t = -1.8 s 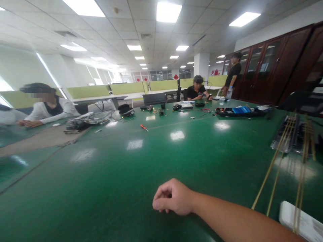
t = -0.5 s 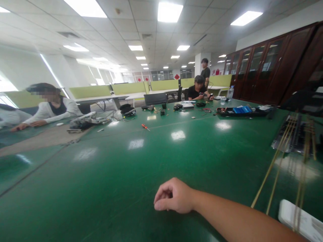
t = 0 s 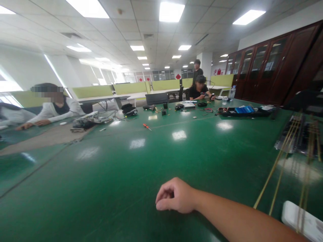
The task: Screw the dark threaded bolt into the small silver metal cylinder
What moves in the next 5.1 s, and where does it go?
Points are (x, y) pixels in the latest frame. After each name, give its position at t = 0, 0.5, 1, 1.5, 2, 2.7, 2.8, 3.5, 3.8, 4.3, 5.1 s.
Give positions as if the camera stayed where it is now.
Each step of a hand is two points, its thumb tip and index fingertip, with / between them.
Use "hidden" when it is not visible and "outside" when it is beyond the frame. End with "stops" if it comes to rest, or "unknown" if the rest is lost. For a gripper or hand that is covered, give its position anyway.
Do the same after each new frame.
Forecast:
small silver metal cylinder: hidden hidden (145, 187) (150, 191) (152, 193) (152, 195) stops
dark threaded bolt: hidden hidden (155, 182) (163, 189) (165, 190) stops
right hand: (155, 212)/(156, 205) (156, 203)/(156, 193) (163, 199)/(158, 178) (161, 199)/(158, 187) (160, 198)/(160, 194) (161, 196)/(160, 195) stops

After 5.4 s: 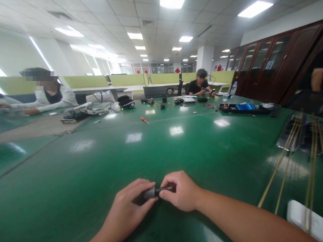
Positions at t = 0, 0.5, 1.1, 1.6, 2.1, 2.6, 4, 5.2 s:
small silver metal cylinder: (149, 194) (149, 192) (148, 192) (148, 193) (148, 192) (147, 192) (146, 189) (145, 188)
dark threaded bolt: (164, 190) (163, 188) (163, 188) (163, 188) (163, 188) (161, 187) (160, 184) (159, 182)
left hand: (154, 196)/(156, 187) (153, 195)/(155, 186) (153, 194)/(155, 186) (153, 194)/(155, 186) (154, 195)/(155, 185) (152, 193)/(153, 185) (151, 191)/(152, 182) (150, 190)/(150, 181)
right hand: (161, 195)/(162, 194) (161, 194)/(160, 195) (161, 194)/(161, 194) (160, 194)/(162, 195) (161, 193)/(162, 194) (161, 192)/(162, 193) (161, 189)/(160, 189) (162, 187)/(161, 187)

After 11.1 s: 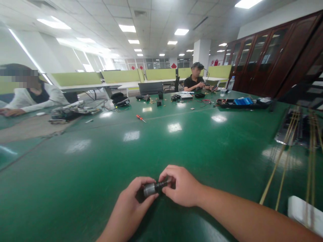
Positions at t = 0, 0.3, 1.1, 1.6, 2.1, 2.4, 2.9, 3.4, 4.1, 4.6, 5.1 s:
right hand: (166, 190)/(161, 186) (164, 192)/(159, 187) stops

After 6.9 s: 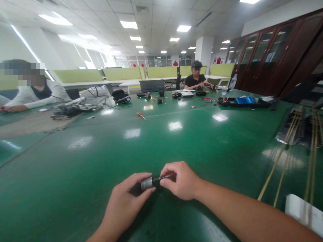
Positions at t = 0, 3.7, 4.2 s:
right hand: (162, 183)/(162, 182) (168, 202)/(157, 194) (168, 202)/(157, 193)

